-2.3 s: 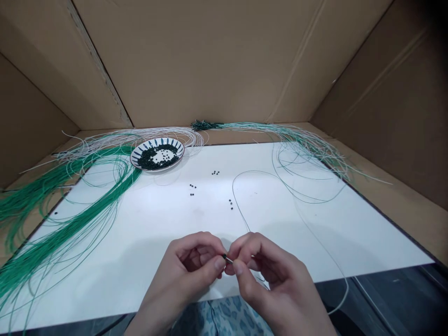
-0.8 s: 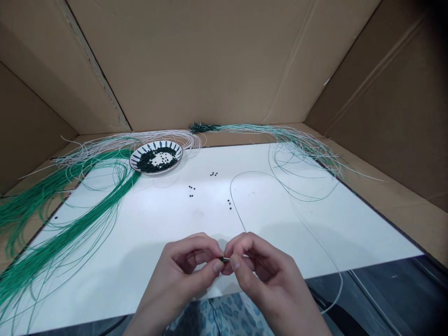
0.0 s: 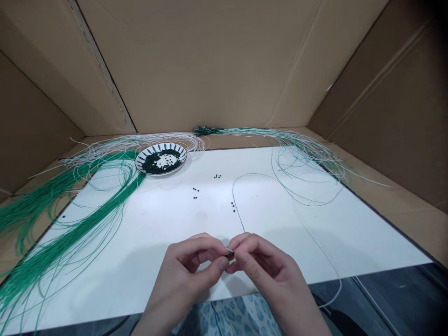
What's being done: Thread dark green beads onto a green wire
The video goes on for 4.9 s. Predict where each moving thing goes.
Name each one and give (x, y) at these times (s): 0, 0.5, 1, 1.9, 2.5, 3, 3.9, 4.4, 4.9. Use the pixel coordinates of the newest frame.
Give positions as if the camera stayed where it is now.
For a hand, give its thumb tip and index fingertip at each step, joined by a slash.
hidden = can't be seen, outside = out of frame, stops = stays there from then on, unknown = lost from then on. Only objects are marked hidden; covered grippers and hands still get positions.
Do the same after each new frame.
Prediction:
pale green wire strand: (255, 174) (253, 177) (255, 179) (258, 181) (258, 181) (257, 180) (257, 177) (255, 183) (256, 186)
dark green bead: (230, 255) (222, 257) (220, 261) (224, 264) (223, 266) (224, 270) (225, 262) (222, 264) (220, 274)
left hand: (233, 253)/(229, 258) (223, 254)/(222, 251) (228, 258)/(224, 257) (227, 262)/(225, 261) (229, 265)/(226, 264) (234, 269)/(230, 270) (232, 259)/(223, 267) (226, 262)/(221, 257) (225, 270)/(221, 258)
right hand: (233, 246)/(236, 267) (229, 259)/(236, 282) (225, 262)/(238, 288) (227, 259)/(237, 283) (227, 258)/(236, 286) (223, 265)/(232, 290) (225, 260)/(226, 271) (229, 261)/(235, 285) (224, 283)/(242, 308)

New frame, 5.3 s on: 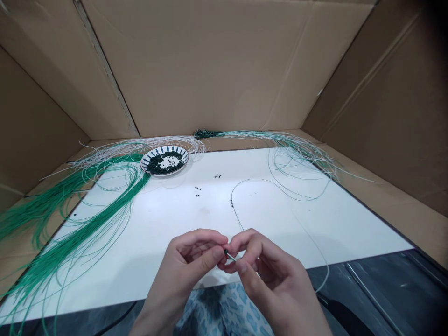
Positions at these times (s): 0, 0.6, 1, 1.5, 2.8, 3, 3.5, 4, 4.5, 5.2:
dark green bead: (225, 251) (227, 252) (227, 253) (227, 252) (225, 247) (224, 246) (224, 246) (223, 242) hidden hidden
left hand: (232, 246)/(226, 241) (236, 247)/(228, 242) (236, 247)/(228, 243) (235, 247)/(227, 243) (231, 240)/(227, 240) (228, 240)/(226, 242) (227, 237)/(225, 243) (223, 233)/(223, 241) (226, 240)/(223, 246) (226, 239)/(223, 245)
right hand: (232, 254)/(243, 276) (228, 258)/(248, 277) (232, 254)/(247, 278) (228, 260)/(248, 279) (228, 259)/(236, 275) (228, 258)/(237, 274) (233, 249)/(236, 271) (228, 244)/(220, 249) (228, 252)/(222, 265) (223, 248)/(220, 261)

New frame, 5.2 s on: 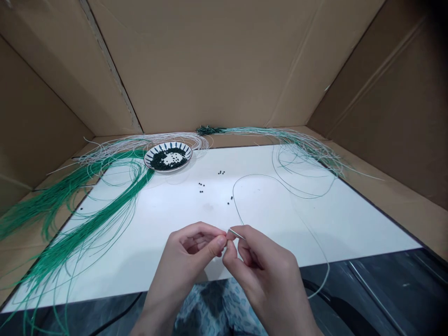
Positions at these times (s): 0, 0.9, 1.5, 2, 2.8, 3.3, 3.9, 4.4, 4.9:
dark green bead: hidden (221, 239) (224, 245) (227, 250) (225, 246) (225, 240) (225, 238) (227, 244) (227, 245)
left hand: (232, 234)/(229, 240) (227, 229)/(224, 232) (227, 238)/(224, 241) (234, 244)/(228, 245) (224, 245)/(228, 245) (220, 241)/(225, 243) (223, 238)/(233, 238) (235, 239)/(233, 249) (233, 239)/(231, 250)
right hand: (229, 242)/(225, 256) (229, 245)/(232, 275) (229, 251)/(232, 277) (232, 245)/(236, 275) (235, 257)/(252, 275) (242, 243)/(243, 269) (246, 236)/(247, 263) (227, 246)/(243, 266) (222, 255)/(244, 270)

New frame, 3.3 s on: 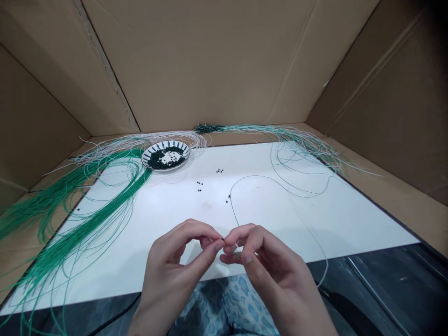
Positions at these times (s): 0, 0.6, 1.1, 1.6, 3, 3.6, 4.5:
dark green bead: (223, 239) (222, 237) (224, 243) (224, 244) (223, 254) (215, 231) (224, 238)
left hand: (218, 240)/(222, 242) (220, 237)/(230, 237) (232, 237)/(231, 248) (229, 238)/(228, 249) (229, 252)/(231, 259) (218, 228)/(219, 233) (228, 236)/(228, 243)
right hand: (239, 241)/(240, 268) (243, 235)/(244, 262) (224, 245)/(240, 265) (219, 254)/(241, 269) (222, 261)/(240, 275) (227, 230)/(225, 250) (226, 237)/(226, 254)

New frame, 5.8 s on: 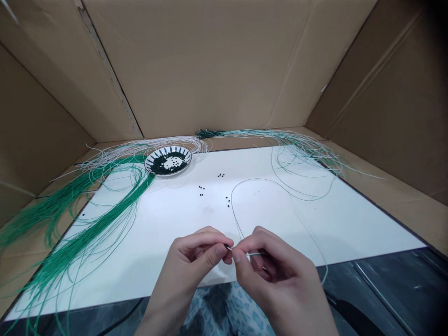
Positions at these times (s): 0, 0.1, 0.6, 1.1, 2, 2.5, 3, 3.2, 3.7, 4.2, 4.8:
pale green wire strand: (255, 178) (256, 178) (256, 179) (257, 179) (257, 178) (257, 177) (257, 175) (257, 173) (260, 170) (269, 172) (274, 172)
left hand: (232, 242)/(235, 249) (233, 243)/(235, 248) (232, 241)/(236, 249) (234, 243)/(237, 252) (232, 243)/(237, 242) (229, 244)/(233, 250) (228, 240)/(228, 230) (229, 239)/(225, 230) (227, 236)/(226, 228) (227, 202)/(227, 203) (230, 199)/(229, 203)
right hand: (233, 248)/(235, 267) (235, 250)/(235, 266) (234, 248)/(230, 259) (235, 244)/(232, 261) (234, 239)/(232, 262) (233, 241)/(228, 251) (233, 242)/(228, 238) (232, 240)/(227, 244) (237, 235)/(234, 245) (270, 218)/(267, 228) (274, 222)/(271, 234)

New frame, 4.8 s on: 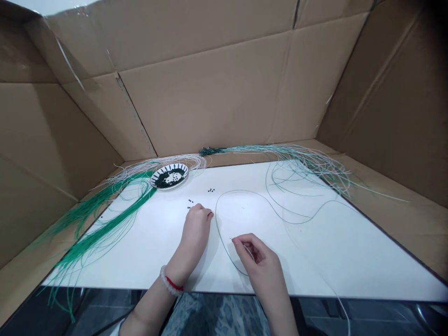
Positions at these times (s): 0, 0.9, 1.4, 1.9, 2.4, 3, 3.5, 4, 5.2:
pale green wire strand: (242, 190) (228, 190) (211, 191) (208, 191) (209, 190) (210, 191) (206, 192) (205, 192) (209, 190)
small bunch of dark green beads: (211, 214) (202, 235) (180, 238) (173, 244) (174, 242) (176, 244) (171, 245) (172, 246) hidden
left hand: (212, 213)/(212, 217) (205, 233)/(208, 240) (184, 238)/(186, 244) (179, 248)/(178, 248) (180, 242)/(180, 247) (180, 245)/(182, 249) (175, 243)/(179, 251) (177, 244)/(180, 252) (177, 242)/(180, 243)
right hand: (234, 238)/(234, 249) (208, 237)/(206, 248) (187, 244)/(184, 252) (179, 246)/(179, 254) (179, 242)/(181, 252) (180, 246)/(179, 255) (177, 245)/(178, 256) (177, 249)/(179, 257) (177, 239)/(183, 249)

